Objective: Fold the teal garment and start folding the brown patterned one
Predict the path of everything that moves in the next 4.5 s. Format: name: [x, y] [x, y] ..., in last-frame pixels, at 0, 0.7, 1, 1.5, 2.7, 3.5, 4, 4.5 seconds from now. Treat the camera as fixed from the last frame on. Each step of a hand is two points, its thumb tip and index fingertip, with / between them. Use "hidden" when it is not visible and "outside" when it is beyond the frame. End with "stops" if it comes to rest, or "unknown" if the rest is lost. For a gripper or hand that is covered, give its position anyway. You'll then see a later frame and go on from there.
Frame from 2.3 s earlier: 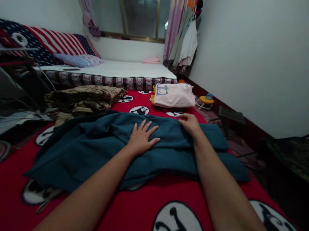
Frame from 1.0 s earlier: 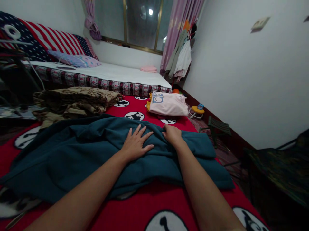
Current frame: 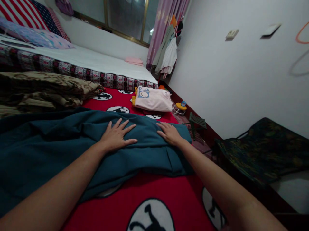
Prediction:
teal garment: [104, 154] [106, 152] [114, 146] [110, 153] [132, 149] [85, 168] [92, 161] [86, 171]
right hand: [158, 127]/[157, 120] [158, 173]/[143, 155] [169, 166]/[153, 150] [186, 154]/[179, 138] [193, 135]/[184, 127] [120, 148]/[110, 143] [110, 187]/[97, 176] [132, 148]/[135, 136]

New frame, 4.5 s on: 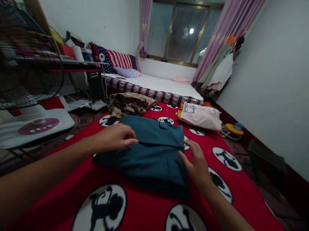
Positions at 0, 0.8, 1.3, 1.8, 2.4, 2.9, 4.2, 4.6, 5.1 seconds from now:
teal garment: [150, 154] [177, 169] [175, 171] [173, 172] [172, 170] [191, 117] [174, 149] [175, 151] [174, 148]
left hand: [137, 142]/[134, 140] [184, 161]/[184, 148] [170, 128]/[169, 127] [167, 129]/[161, 124] [162, 137]/[160, 133] [160, 117]/[162, 114] [175, 119]/[174, 119] [174, 114]/[169, 116] [158, 120]/[155, 116]
right hand: [179, 152]/[182, 143] [209, 163]/[206, 161] [202, 143]/[202, 143] [202, 147]/[213, 143] [202, 155]/[203, 149] [215, 142]/[213, 134] [205, 140]/[201, 143] [207, 143]/[202, 146] [208, 143]/[202, 145]

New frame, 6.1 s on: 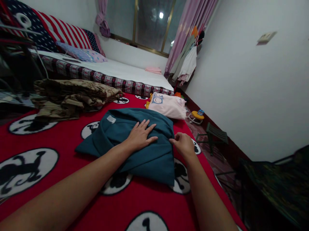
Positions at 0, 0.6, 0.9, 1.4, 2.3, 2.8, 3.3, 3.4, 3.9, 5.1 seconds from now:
teal garment: [135, 142] [135, 142] [136, 142] [132, 142] [124, 140] [137, 144] [136, 145] [135, 145] [135, 146] [166, 103]
right hand: [169, 139]/[174, 141] [170, 136]/[174, 137] [173, 134]/[174, 136] [136, 164]/[138, 152] [122, 161]/[120, 153] [165, 130]/[174, 124] [158, 139]/[168, 125] [159, 140]/[164, 126] [160, 140]/[161, 129] [178, 108]/[182, 106]

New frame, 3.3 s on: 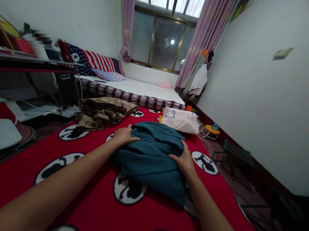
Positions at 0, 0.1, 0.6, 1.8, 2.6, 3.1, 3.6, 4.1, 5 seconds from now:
teal garment: [152, 157] [152, 157] [152, 158] [178, 118] [180, 122] stops
brown patterned garment: [104, 112] [104, 112] [104, 112] [104, 112] hidden hidden [133, 147] [144, 146] [139, 147]
left hand: [139, 139]/[131, 126] [139, 140]/[133, 127] [138, 142]/[133, 128] [160, 122]/[157, 116] unknown
right hand: [171, 153]/[181, 140] [173, 154]/[177, 141] [173, 155]/[174, 144] [190, 123]/[194, 121] [161, 149]/[160, 144] [163, 147]/[162, 145] [201, 151]/[187, 150] [185, 147]/[178, 148] [149, 129]/[151, 130]

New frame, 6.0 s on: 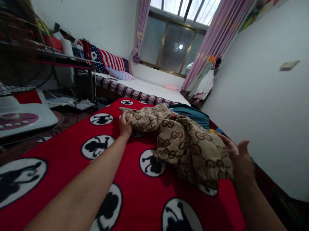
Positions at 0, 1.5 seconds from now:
brown patterned garment: [178, 138] [169, 136]
left hand: [131, 115]/[129, 111] [158, 134]/[156, 126]

